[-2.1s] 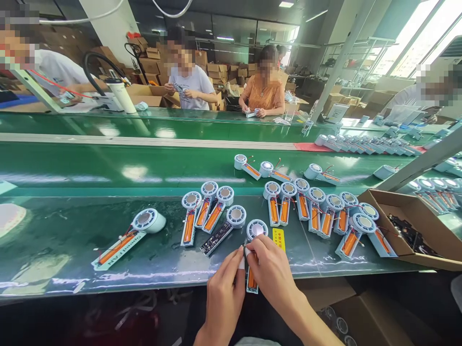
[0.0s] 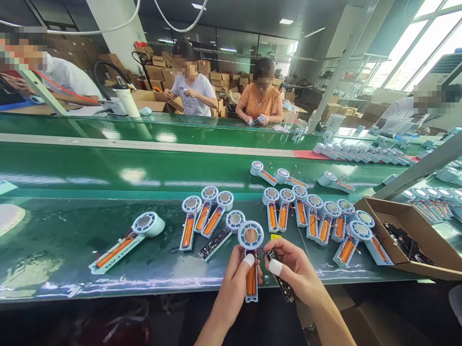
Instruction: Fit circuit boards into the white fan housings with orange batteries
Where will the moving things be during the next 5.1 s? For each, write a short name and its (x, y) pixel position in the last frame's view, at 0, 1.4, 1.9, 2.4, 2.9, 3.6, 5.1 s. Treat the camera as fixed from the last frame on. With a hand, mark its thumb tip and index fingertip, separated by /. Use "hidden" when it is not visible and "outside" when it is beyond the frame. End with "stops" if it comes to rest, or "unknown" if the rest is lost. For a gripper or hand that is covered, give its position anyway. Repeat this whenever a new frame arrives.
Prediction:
white fan housing with orange battery: (251, 256) (258, 253) (253, 247) (250, 244) (258, 236) stops
black circuit board: (279, 275) (273, 274) (268, 262) (254, 264) (261, 246) stops
left hand: (252, 251)/(255, 250) (260, 257)/(259, 247) (251, 253)/(248, 239) (250, 247)/(249, 240) (218, 253)/(217, 238) (225, 261)/(229, 242) (225, 256)/(229, 238)
right hand: (269, 261)/(266, 251) (268, 253)/(269, 283) (268, 270)/(264, 246) (263, 282)/(259, 244) (269, 264)/(267, 238) (266, 265)/(260, 247) (264, 261)/(258, 243)

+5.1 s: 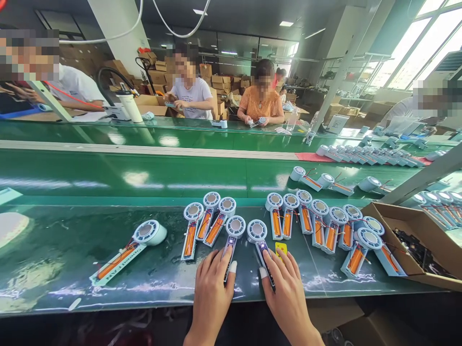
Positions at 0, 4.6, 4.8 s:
white fan housing with orange battery: (261, 246) (299, 176) (299, 176)
black circuit board: (264, 256) (292, 181) (292, 181)
white fan housing with black circuit board: (231, 243) (281, 179) (281, 179)
left hand: (229, 267)/(232, 247) (186, 243)/(201, 246) (222, 241)/(221, 245)
right hand: (269, 272)/(262, 253) (252, 277)/(244, 279) (248, 283)/(239, 286)

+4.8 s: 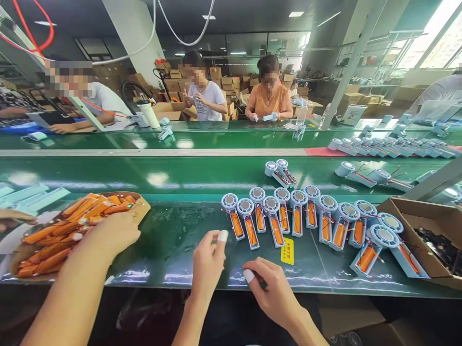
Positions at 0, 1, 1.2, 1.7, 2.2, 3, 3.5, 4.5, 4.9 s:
white fan housing with orange battery and side lettering: hidden (196, 221) (173, 213) (162, 214) stops
white fan housing with orange battery: (233, 214) (233, 214) (233, 214) (252, 226) (250, 232) (249, 233) (243, 239) (243, 250) (241, 253)
black circuit board: hidden hidden hidden hidden hidden (220, 245) (232, 249) (226, 266) (230, 265)
left hand: (225, 232)/(225, 236) (193, 224)/(192, 220) (179, 221)/(174, 213) (257, 214)/(245, 200) (235, 215)/(232, 209) (228, 236)/(234, 238) (244, 240)/(245, 245) (234, 252)/(236, 258) (238, 255)/(239, 272)
right hand: (249, 272)/(241, 274) (262, 270)/(253, 270) (271, 267)/(261, 266) (353, 226)/(347, 220) (431, 211)/(435, 223) (242, 236)/(247, 243) (250, 248)/(244, 251) (247, 256)/(238, 257) (244, 259)/(238, 261)

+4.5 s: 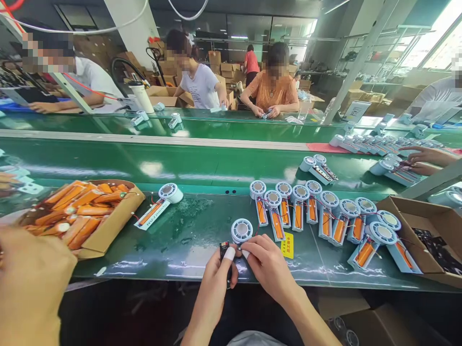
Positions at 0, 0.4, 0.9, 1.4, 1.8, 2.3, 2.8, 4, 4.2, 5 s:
left hand: (235, 246)/(237, 252) (239, 249)/(239, 265) (239, 247)/(234, 260) (236, 254)/(237, 272) (232, 262)/(236, 269) (229, 262)/(236, 270) (232, 254)/(238, 256) (234, 251)/(237, 260) (235, 253)/(237, 257) (229, 258)/(235, 247)
right hand: (248, 250)/(238, 251) (245, 252)/(239, 255) (244, 253)/(234, 255) (244, 251)/(237, 257) (242, 252)/(243, 261) (243, 252)/(237, 255) (263, 240)/(260, 228) (241, 255)/(232, 254) (242, 255)/(233, 257) (243, 247)/(235, 251)

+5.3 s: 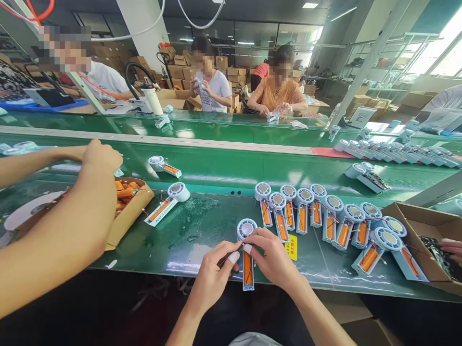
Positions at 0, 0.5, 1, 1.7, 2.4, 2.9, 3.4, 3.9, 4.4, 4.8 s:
black circuit board: (230, 257) (230, 255) (235, 254) (232, 256) (229, 259) (269, 279) (271, 269) (265, 249) (261, 277) (259, 261)
left hand: (238, 251)/(245, 247) (232, 255)/(238, 237) (226, 263)/(241, 245) (233, 264)/(241, 248) (240, 254)/(246, 248) (234, 242)/(245, 255) (239, 241)/(251, 242) (251, 245)/(252, 243) (250, 250)/(250, 244) (246, 246)/(254, 252)
right hand: (248, 245)/(238, 245) (264, 266)/(249, 265) (249, 245)/(247, 245) (250, 251)/(240, 252) (246, 248)/(241, 250) (248, 252)/(249, 257) (258, 242)/(255, 248) (261, 249)/(263, 241) (258, 285)/(264, 287) (255, 263)/(267, 287)

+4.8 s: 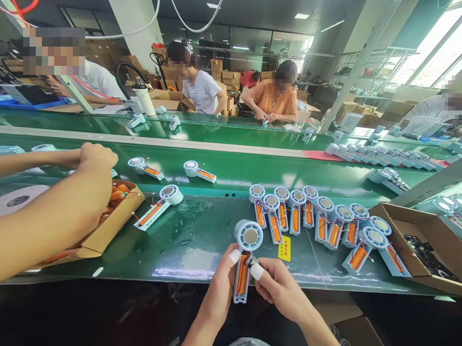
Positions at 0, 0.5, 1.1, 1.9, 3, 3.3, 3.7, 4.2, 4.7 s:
white fan housing with orange battery: (245, 258) (244, 255) (242, 249) (243, 249) (239, 243) (238, 241) (237, 238) (236, 234) (236, 234)
black circuit board: (253, 263) (257, 261) (253, 264) (246, 273) (237, 253) (236, 252) (234, 250) stops
black circuit board: hidden hidden hidden hidden hidden hidden (412, 240) (327, 240) (252, 242)
left hand: (240, 248)/(248, 254) (246, 254)/(247, 251) (242, 251)/(240, 239) (240, 248)/(242, 237) (248, 244)/(244, 245) unknown
right hand: (249, 265)/(261, 289) (256, 264)/(254, 271) (257, 273)/(253, 245) (258, 297)/(248, 248) (255, 278)/(249, 248) (362, 238)/(350, 236) (412, 238)/(418, 237) (337, 233)/(331, 232) (262, 204)/(257, 203)

